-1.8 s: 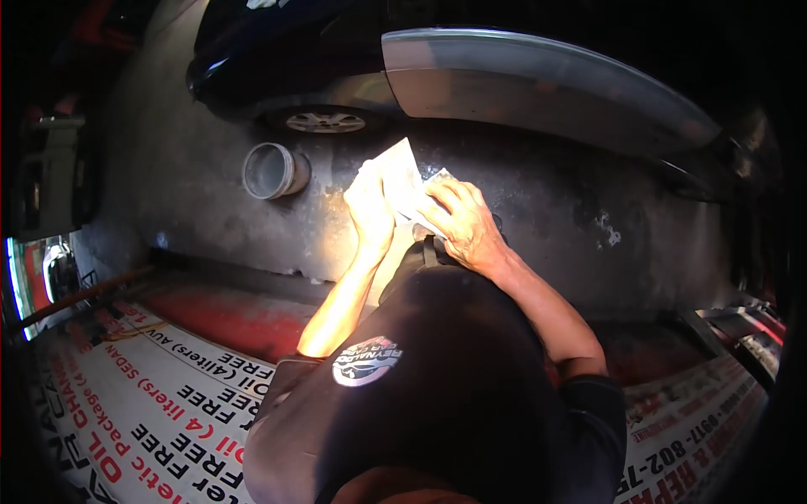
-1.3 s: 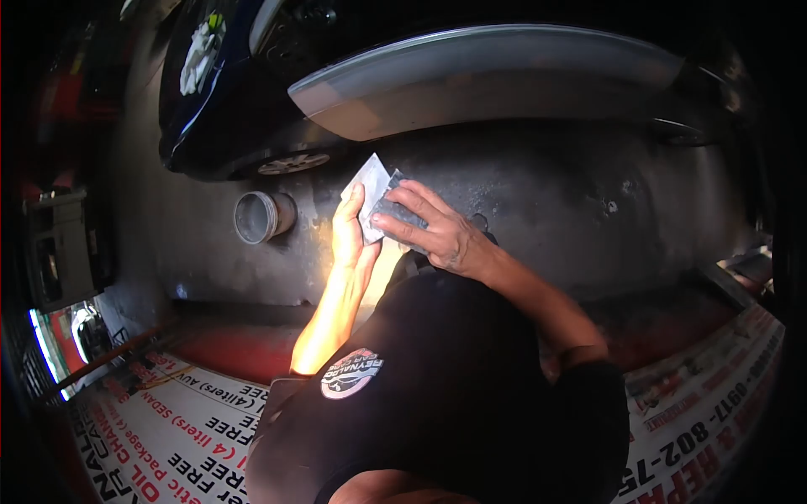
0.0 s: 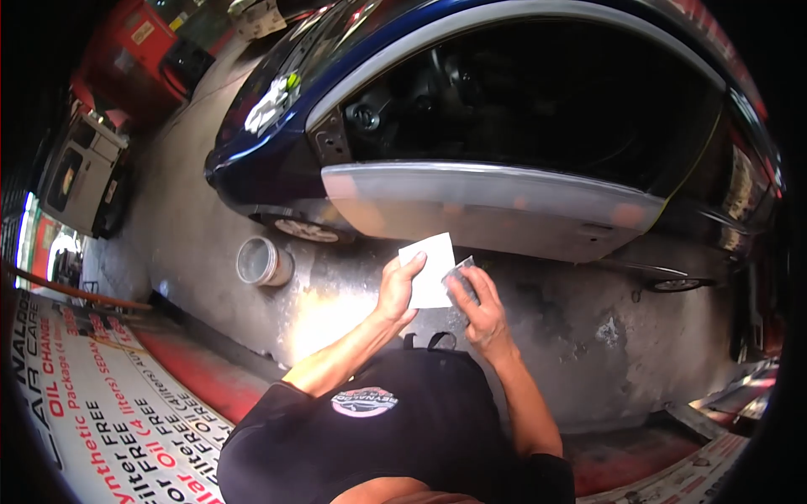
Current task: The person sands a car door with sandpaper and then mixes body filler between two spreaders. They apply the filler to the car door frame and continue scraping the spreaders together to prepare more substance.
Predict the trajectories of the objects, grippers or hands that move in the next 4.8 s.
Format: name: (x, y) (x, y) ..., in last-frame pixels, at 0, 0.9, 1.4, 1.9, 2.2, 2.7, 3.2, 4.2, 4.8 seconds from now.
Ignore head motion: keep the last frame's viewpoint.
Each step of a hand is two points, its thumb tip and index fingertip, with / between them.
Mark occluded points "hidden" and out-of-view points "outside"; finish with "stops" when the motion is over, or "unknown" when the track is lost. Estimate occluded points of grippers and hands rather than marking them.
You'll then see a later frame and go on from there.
stained metal filler spreader: (427, 268) (317, 116) (324, 118) (326, 123) (327, 121) (328, 126) (328, 128) (334, 130) (335, 134)
grey metal filler spreader: (463, 283) (418, 150) (382, 71) (380, 61) stops
left hand: (423, 253)/(433, 246) (306, 113)/(314, 111) (316, 112)/(324, 115) (319, 117)/(327, 118) (321, 116)/(325, 119) (323, 120)/(327, 123) (321, 123)/(329, 124) (328, 123)/(338, 126) (327, 129)/(337, 131)
right hand: (472, 308)/(451, 281) (436, 145)/(425, 137) (373, 92)/(376, 68) (369, 83)/(367, 61) (368, 82)/(366, 61) (369, 79)/(364, 57) (378, 83)/(374, 62) (375, 75)/(371, 54) (373, 82)/(369, 60)

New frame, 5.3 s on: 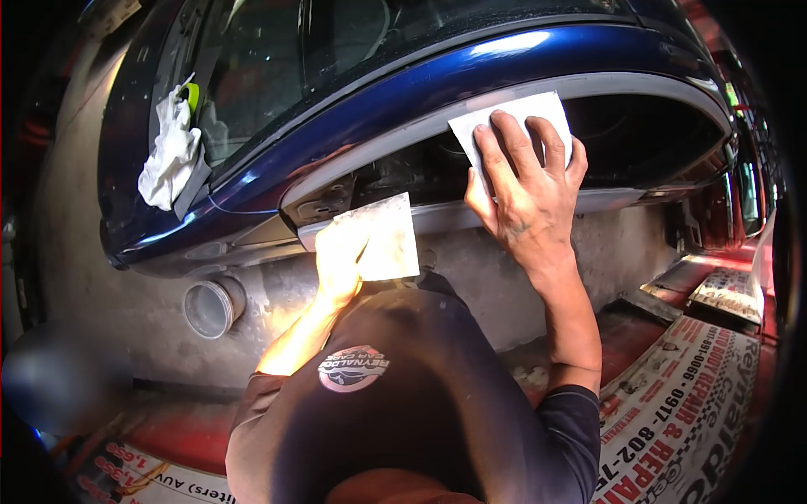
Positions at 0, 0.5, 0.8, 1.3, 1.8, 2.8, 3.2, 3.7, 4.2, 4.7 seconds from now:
stained metal filler spreader: (380, 238) (364, 251) (356, 253) (350, 253) (345, 254) (292, 302) (263, 301) (262, 301) (264, 305) (271, 307)
grey metal filler spreader: (512, 139) (442, 164) (434, 158) (441, 180) (428, 169) (359, 215) (351, 207) (355, 215) (369, 224) (390, 220)
left hand: (363, 235)/(376, 227) (345, 242)/(359, 232) (345, 246)/(353, 232) (340, 245)/(347, 231) (324, 244)/(334, 232) (275, 296)/(284, 276) (244, 293)/(255, 276) (243, 292)/(256, 275) (245, 296)/(259, 279) (250, 295)/(265, 275)
right hand: (485, 173)/(488, 133) (416, 201)/(410, 162) (406, 192)/(399, 154) (414, 213)/(411, 178) (404, 199)/(397, 163) (339, 238)/(328, 214) (335, 227)/(322, 203) (337, 237)/(327, 214) (351, 244)/(342, 221) (367, 243)/(362, 215)

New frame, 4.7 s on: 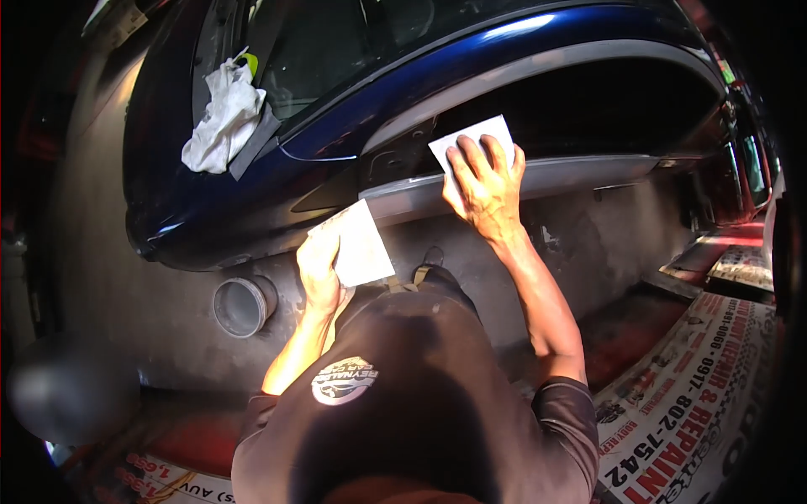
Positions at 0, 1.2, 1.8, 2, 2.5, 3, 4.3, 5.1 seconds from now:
stained metal filler spreader: (354, 246) (395, 213) (401, 206) (399, 207) (428, 198) (432, 198) (440, 202) (436, 209)
grey metal filler spreader: (474, 152) (544, 105) (518, 104) (535, 117) (606, 76) (605, 91) (602, 87) (595, 87)
left hand: (334, 232)/(347, 214) (373, 201)/(388, 189) (379, 194)/(393, 185) (375, 194)/(391, 184) (403, 185)/(413, 174) (407, 185)/(416, 175) (417, 189)/(425, 178) (413, 197)/(422, 183)
right hand: (451, 178)/(451, 147) (521, 136)/(523, 104) (496, 136)/(498, 107) (516, 145)/(520, 115) (585, 99)/(591, 68) (590, 111)/(592, 81) (582, 113)/(589, 83) (577, 110)/(581, 79)

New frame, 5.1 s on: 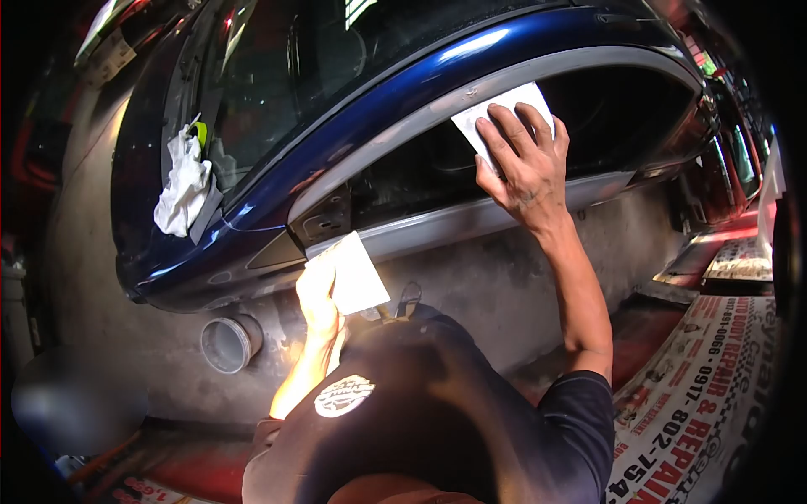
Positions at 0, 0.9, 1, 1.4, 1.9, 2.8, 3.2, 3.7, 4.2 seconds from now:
stained metal filler spreader: (351, 275) (357, 272) (358, 272) (359, 273) (371, 260) (386, 252) (384, 264) stops
grey metal filler spreader: (504, 125) (495, 111) (496, 113) (538, 111) (553, 90) (552, 91) (549, 85) (554, 94) (554, 105)
left hand: (326, 266)/(337, 249) (335, 265)/(347, 247) (335, 265)/(348, 247) (335, 264)/(347, 246) (347, 252)/(359, 239) (363, 244)/(373, 232) (361, 255)/(370, 240) stops
right hand: (486, 156)/(484, 120) (472, 145)/(472, 110) (475, 147)/(475, 114) (516, 141)/(519, 109) (535, 122)/(537, 92) (535, 122)/(536, 90) (532, 114)/(534, 84) (535, 125)/(537, 91) (534, 134)/(537, 103)

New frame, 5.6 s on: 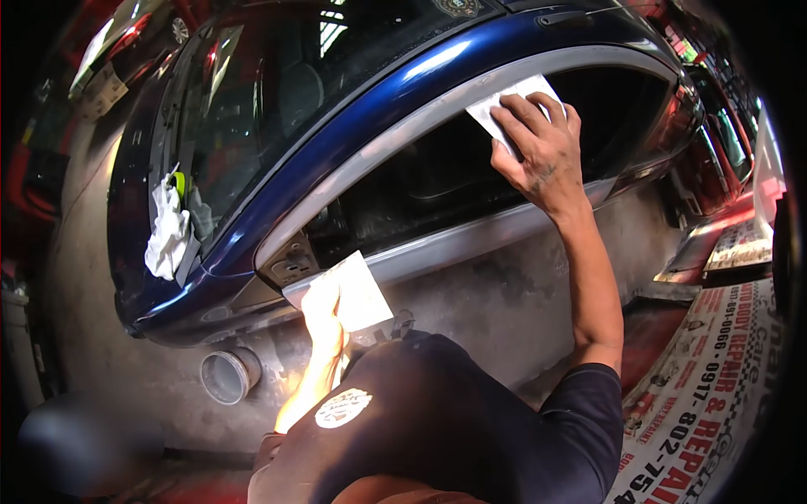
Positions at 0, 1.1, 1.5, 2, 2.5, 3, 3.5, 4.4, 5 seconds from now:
stained metal filler spreader: (354, 294) (365, 302) (362, 298) (359, 299) (364, 296) (367, 290) (367, 292) (377, 293) (377, 294)
grey metal filler spreader: (516, 112) (511, 99) (515, 111) (507, 96) (518, 100) (517, 109) (507, 97) (505, 97) (546, 154)
left hand: (330, 287)/(339, 273) (343, 294)/(352, 278) (340, 291)/(350, 274) (336, 291)/(344, 276) (343, 288)/(353, 274) (347, 283)/(358, 271) (347, 285)/(357, 272) (358, 280)/(372, 272) (355, 283)/(365, 272)
right hand: (504, 145)/(499, 111) (495, 128)/(494, 95) (500, 140)/(498, 106) (492, 128)/(491, 96) (505, 132)/(502, 98) (503, 140)/(501, 109) (493, 130)/(489, 96) (490, 131)/(488, 97) (561, 187)/(552, 145)

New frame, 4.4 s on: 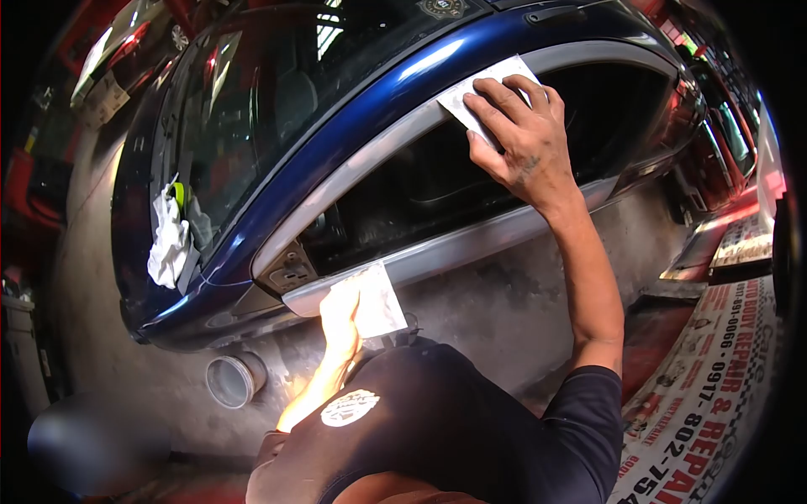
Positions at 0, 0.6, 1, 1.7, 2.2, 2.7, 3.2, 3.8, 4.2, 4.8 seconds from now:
stained metal filler spreader: (371, 301) (371, 303) (401, 289) (406, 312) (405, 348) (469, 379) (556, 400) (553, 411) (543, 440) (555, 435)
grey metal filler spreader: (492, 100) (536, 158) (565, 228) (496, 301) (468, 357) (497, 399) (533, 415) (516, 427) (575, 411) (582, 427)
left hand: (352, 289)/(366, 280) (348, 292)/(359, 281) (379, 277)/(382, 267) (399, 305)/(405, 287) (400, 343)/(406, 326) (477, 378)/(475, 367) (563, 400)/(561, 390) (563, 407)/(563, 397) (556, 437)/(556, 423) (564, 436)/(564, 424)
right hand: (478, 136)/(474, 101) (552, 193)/(542, 149) (572, 241)/(565, 218) (509, 306)/(513, 295) (475, 372)/(476, 348) (497, 404)/(493, 387) (540, 416)/(533, 405) (537, 421)/(533, 407) (571, 423)/(583, 411) (586, 436)/(588, 415)

